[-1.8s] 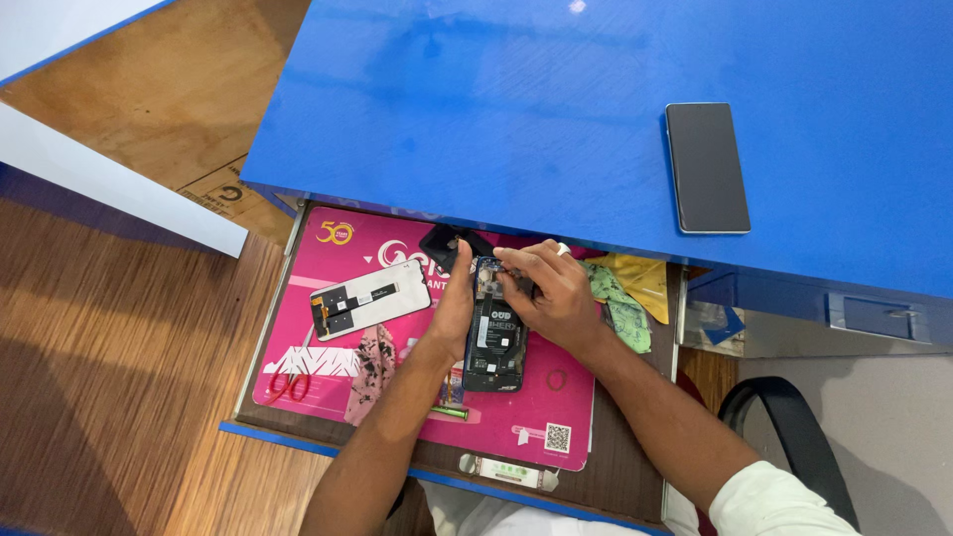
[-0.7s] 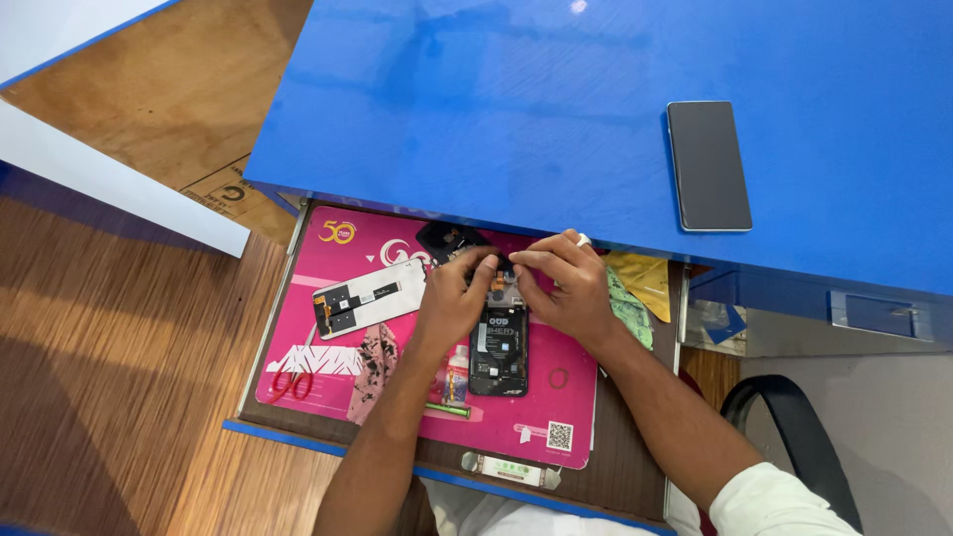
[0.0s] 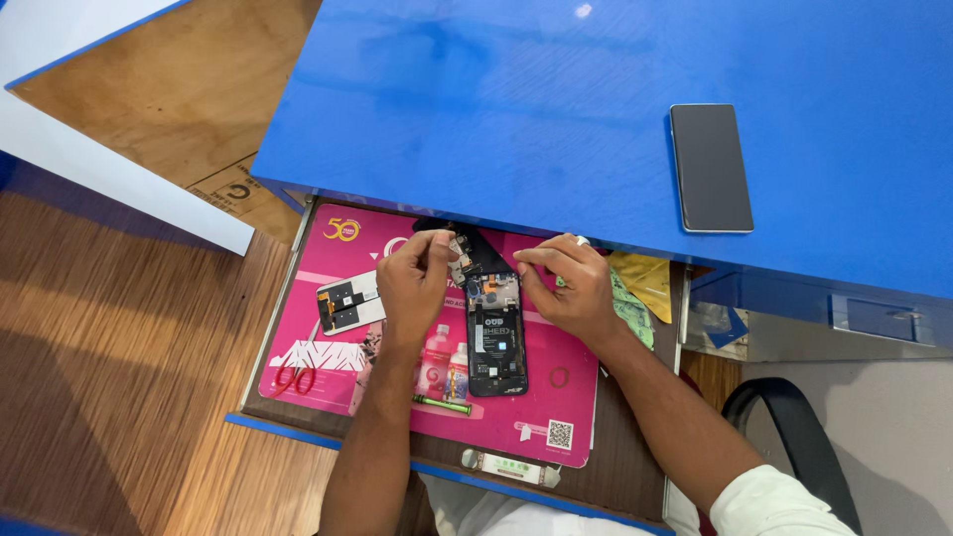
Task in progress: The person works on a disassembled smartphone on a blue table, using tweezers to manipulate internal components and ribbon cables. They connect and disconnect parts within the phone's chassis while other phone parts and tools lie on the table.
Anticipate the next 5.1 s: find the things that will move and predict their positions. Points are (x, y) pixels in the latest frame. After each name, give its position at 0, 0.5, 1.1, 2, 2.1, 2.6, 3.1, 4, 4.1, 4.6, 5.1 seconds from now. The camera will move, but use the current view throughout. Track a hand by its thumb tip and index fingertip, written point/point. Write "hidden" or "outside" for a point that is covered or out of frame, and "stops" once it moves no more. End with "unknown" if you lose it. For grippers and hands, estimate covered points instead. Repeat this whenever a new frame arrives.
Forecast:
open smartphone chassis with battery: (496, 335) (496, 335) (496, 335) (496, 335) (496, 335) (496, 335) (496, 335) (483, 347) (472, 357) (454, 367) (456, 347)
phone motherboard with metal shields: (462, 261) (455, 254) (454, 254) (454, 255) (454, 253) (455, 252) (457, 257) (436, 245) stops
left hand: (443, 232)/(449, 232) (444, 235)/(448, 234) (441, 237)/(449, 237) (434, 238)/(446, 229) (435, 239)/(446, 230) (436, 236)/(445, 226) (443, 230)/(443, 242) (391, 255)/(421, 268) (371, 278)/(407, 288) (339, 299)/(362, 299) (419, 346)/(450, 323)
right hand: (524, 262)/(522, 256) (523, 306)/(523, 301) (522, 308)/(522, 303) (512, 314)/(520, 313) (512, 315)/(519, 313) (516, 309)/(523, 309) (516, 310)/(522, 308) (448, 397)/(488, 304) (448, 414)/(477, 321) (467, 428)/(480, 320) (462, 416)/(478, 305)

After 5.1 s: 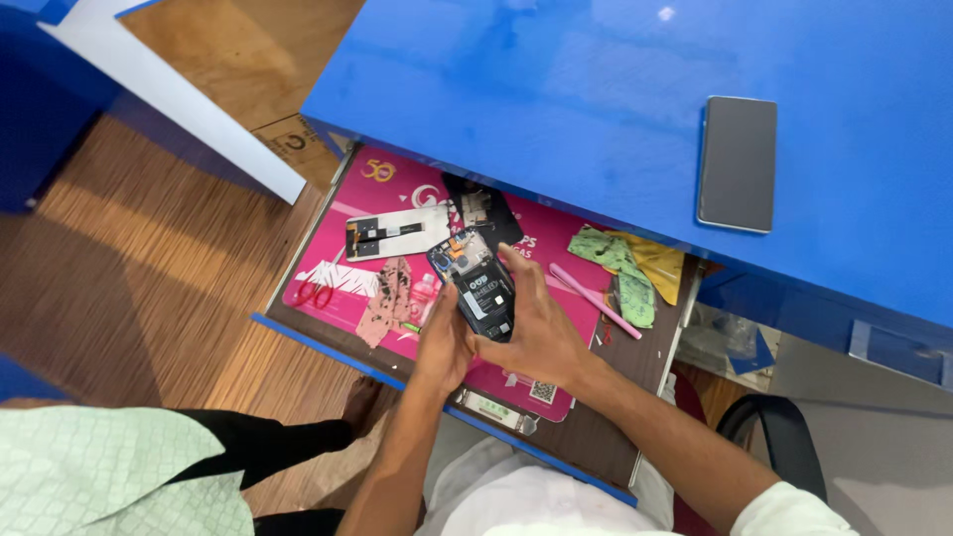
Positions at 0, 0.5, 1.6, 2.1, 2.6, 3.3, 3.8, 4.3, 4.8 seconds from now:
open smartphone chassis with battery: (479, 286) (490, 298) (490, 300) (480, 288) (468, 283) (526, 337) (506, 319) stops
small dark camera module: (445, 261) (475, 245) (519, 221) (530, 216) (515, 222) (503, 240) hidden hidden hidden
left hand: (447, 282)/(477, 270) (444, 271)/(486, 255) (466, 279)/(486, 260) (486, 304)/(481, 264) (486, 297)/(468, 255) (531, 359)/(532, 309) (516, 334)/(505, 285) (515, 333)/(506, 286) (503, 317)/(499, 284)
right hand: (476, 342)/(506, 245) (493, 266)/(484, 229) (525, 234)/(530, 211) (535, 227)/(539, 207) (520, 234)/(526, 211) (512, 255)/(504, 235) (491, 241)/(499, 219) (466, 220)/(482, 185) (470, 231)/(485, 209)

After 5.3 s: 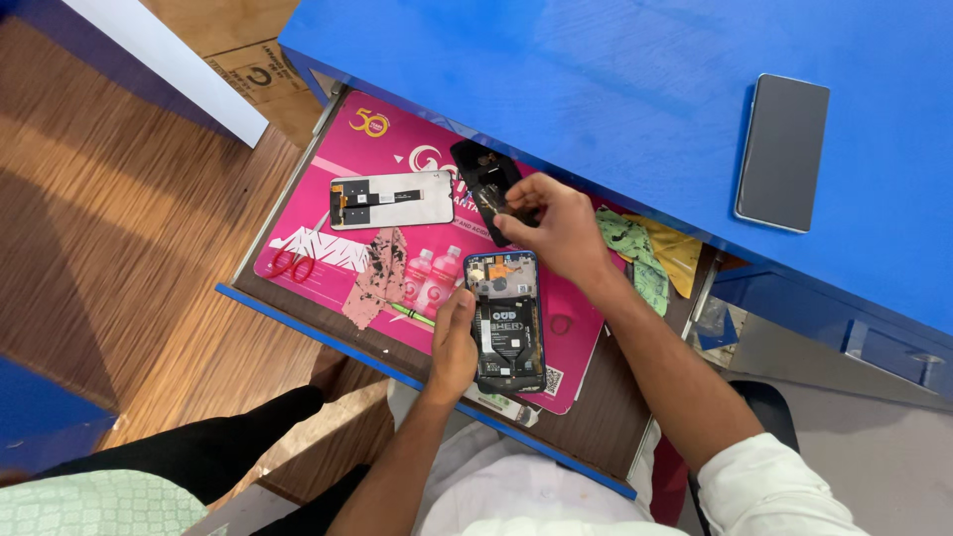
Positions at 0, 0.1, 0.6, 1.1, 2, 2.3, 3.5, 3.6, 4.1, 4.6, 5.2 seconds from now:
open smartphone chassis with battery: (506, 322) (507, 325) (512, 335) stops
phone motherboard with metal shields: (499, 203) (511, 204) (531, 312) (514, 305) (513, 298) (511, 292) (530, 280) (527, 281) (521, 290) stops
left hand: (460, 298)/(480, 290) (463, 292)/(486, 309) (495, 303)/(515, 301) (494, 312)/(514, 287) (515, 322)/(524, 293) (511, 318)/(521, 289) stops
right hand: (499, 222)/(514, 200) (519, 222)/(526, 203) (558, 344)/(552, 311) (533, 333)/(530, 310) (529, 324)/(531, 302) (527, 317)/(532, 302) (550, 262)/(544, 248) (549, 262)/(545, 253) (545, 275)/(546, 268) (544, 279)/(546, 273) (540, 304)/(537, 270)

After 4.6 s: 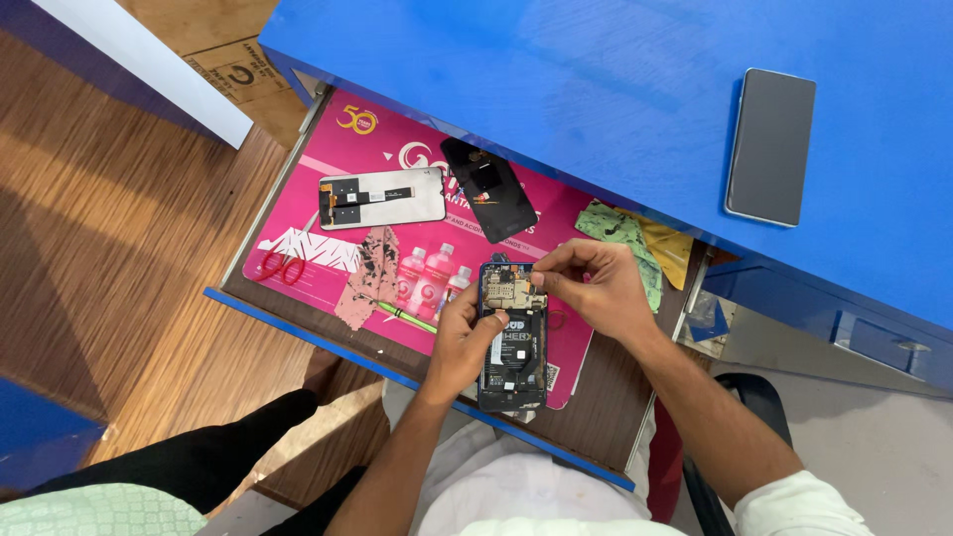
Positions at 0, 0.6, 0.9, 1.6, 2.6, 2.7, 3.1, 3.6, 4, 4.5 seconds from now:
open smartphone chassis with battery: (512, 337) (511, 334) (511, 333) (509, 336) (509, 340) (510, 339) (511, 320) (527, 277) stops
phone motherboard with metal shields: (512, 290) (510, 291) (534, 276) (522, 314) (516, 331) (515, 332) (510, 305) (526, 248) stops
left hand: (502, 316)/(513, 287) (499, 316)/(512, 289) (499, 316)/(512, 289) (497, 313)/(510, 287) (497, 317)/(511, 291) (497, 316)/(511, 292) (473, 283)/(498, 275) (509, 247)/(525, 233) (524, 263)/(530, 235) (525, 265)/(529, 233)
right hand: (536, 277)/(538, 272) (533, 303)/(529, 268) (555, 291)/(560, 273) (560, 320)/(527, 311) (537, 353)/(520, 315) (537, 350)/(522, 317) (532, 303)/(529, 289) (539, 269)/(543, 250) (545, 261)/(545, 245) (542, 259)/(544, 246)

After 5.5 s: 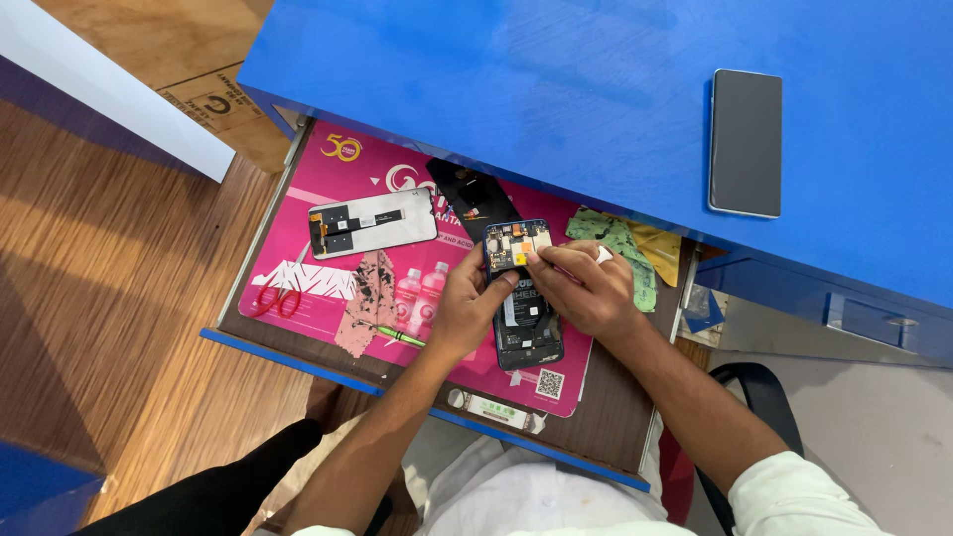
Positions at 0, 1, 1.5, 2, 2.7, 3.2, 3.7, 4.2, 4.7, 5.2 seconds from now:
open smartphone chassis with battery: (524, 295) (520, 298) (522, 301) (522, 301) (520, 302) (517, 302) (518, 301) (518, 302) (517, 304) (512, 276)
phone motherboard with metal shields: (517, 252) (513, 255) (516, 257) (516, 257) (517, 256) (517, 256) (517, 255) (516, 255) (515, 258) (490, 237)
left hand: (514, 275)/(518, 246) (512, 277)/(519, 247) (514, 284)/(519, 249) (514, 283)/(520, 249) (512, 284)/(520, 250) (511, 283)/(518, 250) (510, 283)/(519, 251) (510, 283)/(518, 251) (498, 265)/(520, 253) (477, 259)/(484, 233)
right hand: (528, 264)/(532, 255) (533, 276)/(529, 249) (535, 278)/(531, 252) (532, 280)/(532, 252) (535, 280)/(528, 259) (531, 280)/(528, 259) (530, 281)/(528, 257) (530, 280)/(524, 256) (545, 273)/(533, 253) (533, 293)/(538, 245)

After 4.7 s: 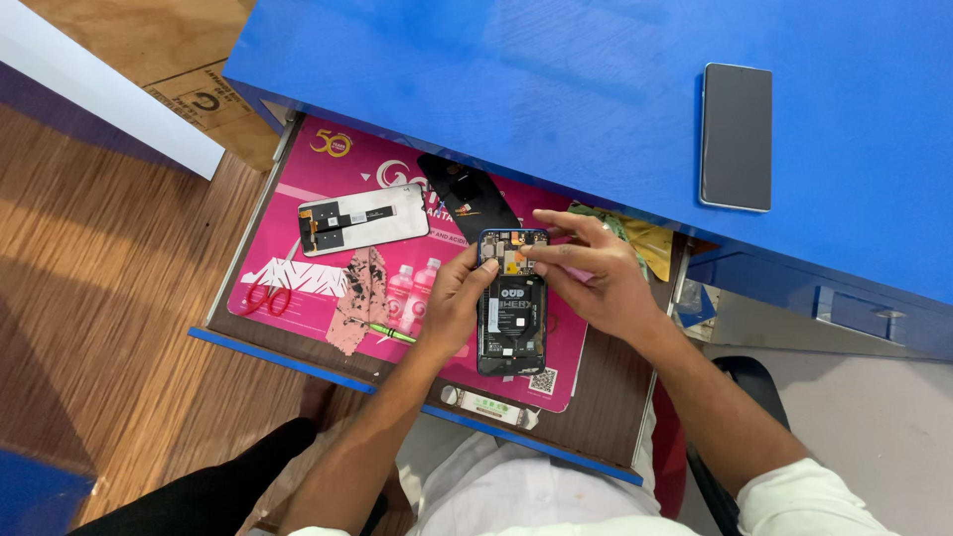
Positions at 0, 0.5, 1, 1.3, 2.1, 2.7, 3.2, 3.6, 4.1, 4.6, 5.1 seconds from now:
open smartphone chassis with battery: (512, 302) (507, 274) (526, 296) (526, 289) (529, 297) (526, 296) (525, 297) (524, 295) (523, 293) (515, 283) (514, 289)
phone motherboard with metal shields: (511, 256) (485, 235) (489, 297) (486, 293) (491, 308) (489, 307) (491, 307) (487, 304) (484, 301) (477, 292) (477, 297)
left hand: (494, 263)/(515, 251) (472, 257)/(479, 230) (477, 245)/(518, 255) (468, 243)/(509, 250) (496, 276)/(516, 265) (486, 269)/(507, 260) (491, 271)/(511, 264) (482, 265)/(504, 258) (477, 267)/(503, 259) (466, 260)/(494, 250) (463, 260)/(494, 251)
right hand: (541, 271)/(528, 251) (528, 291)/(533, 243) (553, 278)/(535, 257) (565, 277)/(556, 270) (525, 271)/(525, 258) (505, 269)/(516, 256) (517, 269)/(524, 260) (518, 282)/(501, 266) (516, 296)/(520, 279) (513, 283)/(521, 255) (499, 337)/(482, 279)

